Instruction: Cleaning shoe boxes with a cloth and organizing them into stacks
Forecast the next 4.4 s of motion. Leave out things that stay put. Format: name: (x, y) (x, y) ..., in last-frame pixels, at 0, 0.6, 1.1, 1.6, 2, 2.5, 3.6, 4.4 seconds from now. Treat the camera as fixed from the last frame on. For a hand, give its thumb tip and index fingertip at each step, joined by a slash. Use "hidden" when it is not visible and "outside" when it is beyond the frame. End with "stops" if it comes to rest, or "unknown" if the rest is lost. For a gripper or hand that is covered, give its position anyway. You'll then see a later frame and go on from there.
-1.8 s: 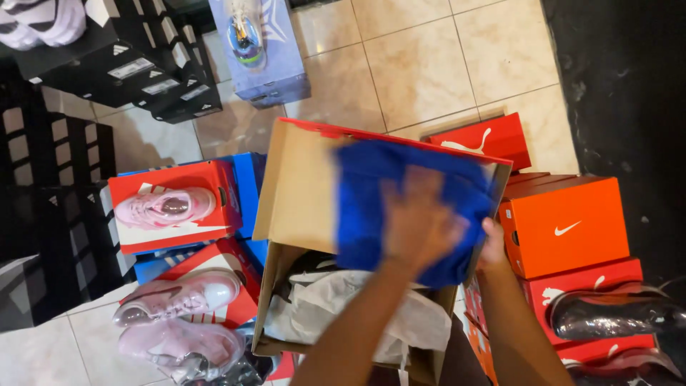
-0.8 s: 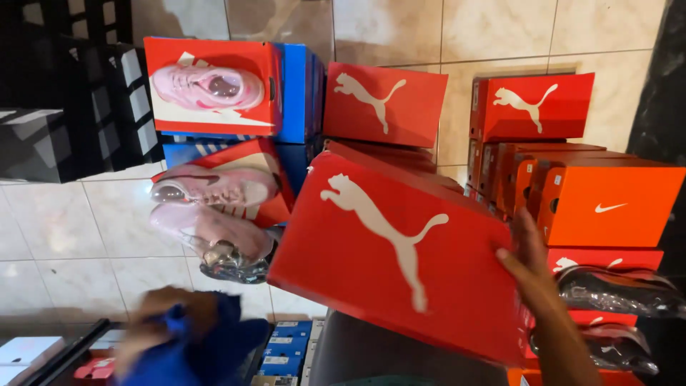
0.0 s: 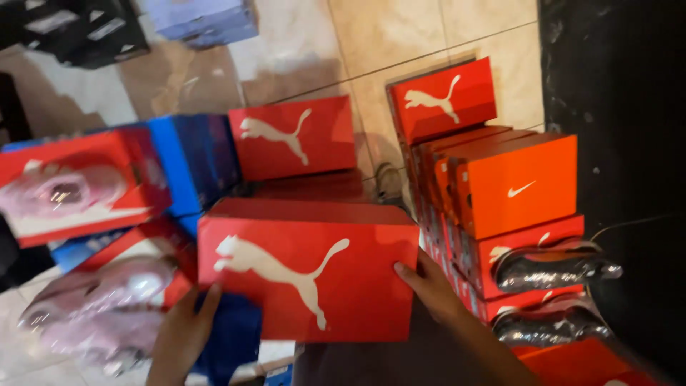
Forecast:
blue cloth: (228, 335) (423, 128) (426, 138) (430, 139) (428, 138) (414, 119) (371, 179) (362, 144)
red Puma shoe box: (309, 273) (480, 53) (464, 90) stops
left hand: (214, 292)/(210, 294) (403, 97)/(395, 110) (418, 116)/(412, 126) (423, 119)/(416, 130) (423, 116)/(414, 128) (402, 127)/(391, 103) (268, 203)/(257, 188) (271, 141)/(243, 141)
right hand: (399, 268)/(396, 249) (554, 28)/(554, 14) (508, 73)/(507, 69) (512, 87)/(514, 79) (510, 84)/(531, 65) (449, 118)/(427, 121) (377, 188)/(387, 162) (354, 135)/(361, 128)

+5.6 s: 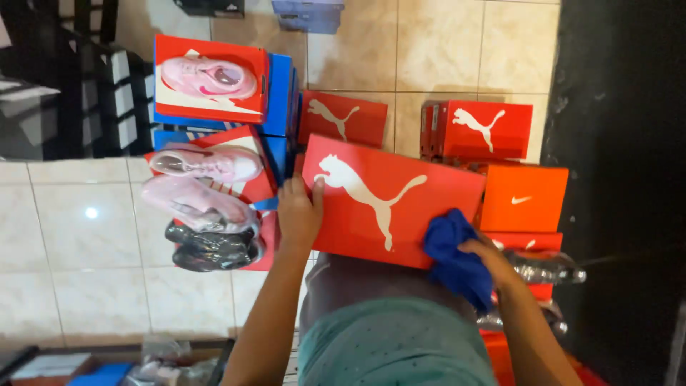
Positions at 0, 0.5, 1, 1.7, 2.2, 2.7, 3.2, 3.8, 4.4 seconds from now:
blue cloth: (458, 255) (415, 224) (357, 191) (375, 152) (336, 151) (360, 158) (406, 166) (458, 190) (344, 215)
red Puma shoe box: (388, 206) (368, 207) (371, 207) (371, 202) (371, 209) stops
left hand: (325, 182)/(302, 174) (307, 186)/(291, 172) (299, 187)/(296, 176) (306, 191)/(294, 190) (304, 196)/(291, 200) (307, 192)/(294, 195) (307, 190)/(295, 191) (307, 186)/(297, 189) (284, 191)/(284, 173)
right hand: (460, 248)/(459, 228) (397, 237)/(425, 204) (333, 219)/(332, 192) (360, 159)/(359, 142) (334, 163)/(321, 145) (358, 172)/(344, 150) (402, 174)/(392, 167) (451, 186)/(441, 178) (322, 246)/(319, 222)

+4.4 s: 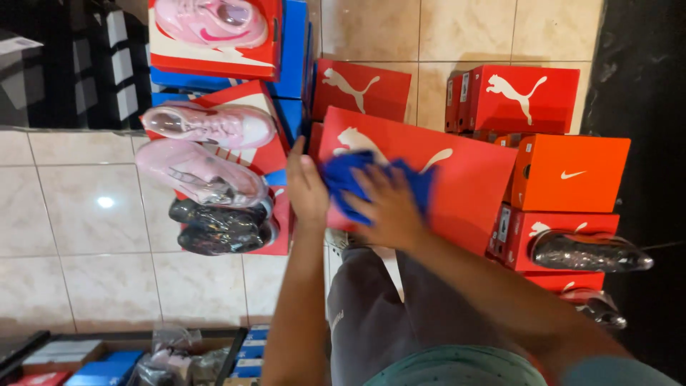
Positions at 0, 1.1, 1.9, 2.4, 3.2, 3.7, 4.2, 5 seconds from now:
blue cloth: (373, 187) (366, 164) (447, 212) (494, 186) (486, 271) (349, 160) (334, 157) (410, 228)
red Puma shoe box: (413, 180) (414, 178) (401, 183) (396, 182) (400, 180) (412, 170) (403, 176) (385, 178)
left hand: (303, 156)/(303, 136) (314, 148)/(313, 142) (333, 155)/(315, 152) (335, 155)/(313, 156) (336, 154)/(314, 154) (389, 207)/(377, 170) (328, 112)/(314, 109) (393, 225)/(377, 214)
right hand: (348, 223)/(343, 195) (345, 179)/(345, 152) (410, 227)/(420, 201) (497, 185)/(490, 185) (493, 262)/(499, 259) (368, 203)/(374, 150) (411, 174)/(405, 118) (409, 171)/(408, 116)

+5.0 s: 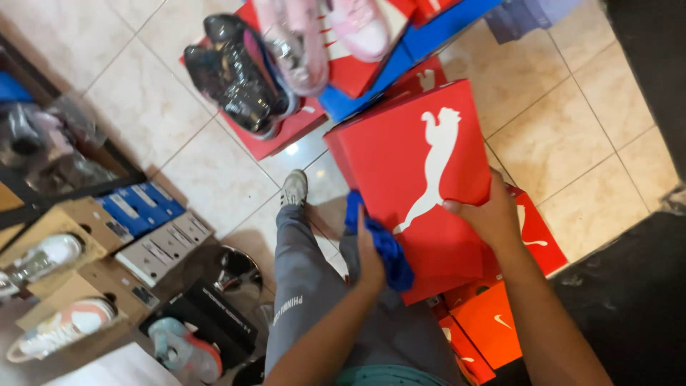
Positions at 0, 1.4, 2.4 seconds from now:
blue cloth: (375, 241) (382, 295) (427, 281)
red Puma shoe box: (418, 188) (413, 200) (442, 202)
left hand: (368, 226)/(362, 206) (390, 267)/(391, 271) (390, 210)/(412, 169)
right hand: (438, 202)/(477, 164) (434, 209)/(478, 170) (438, 282)/(438, 276)

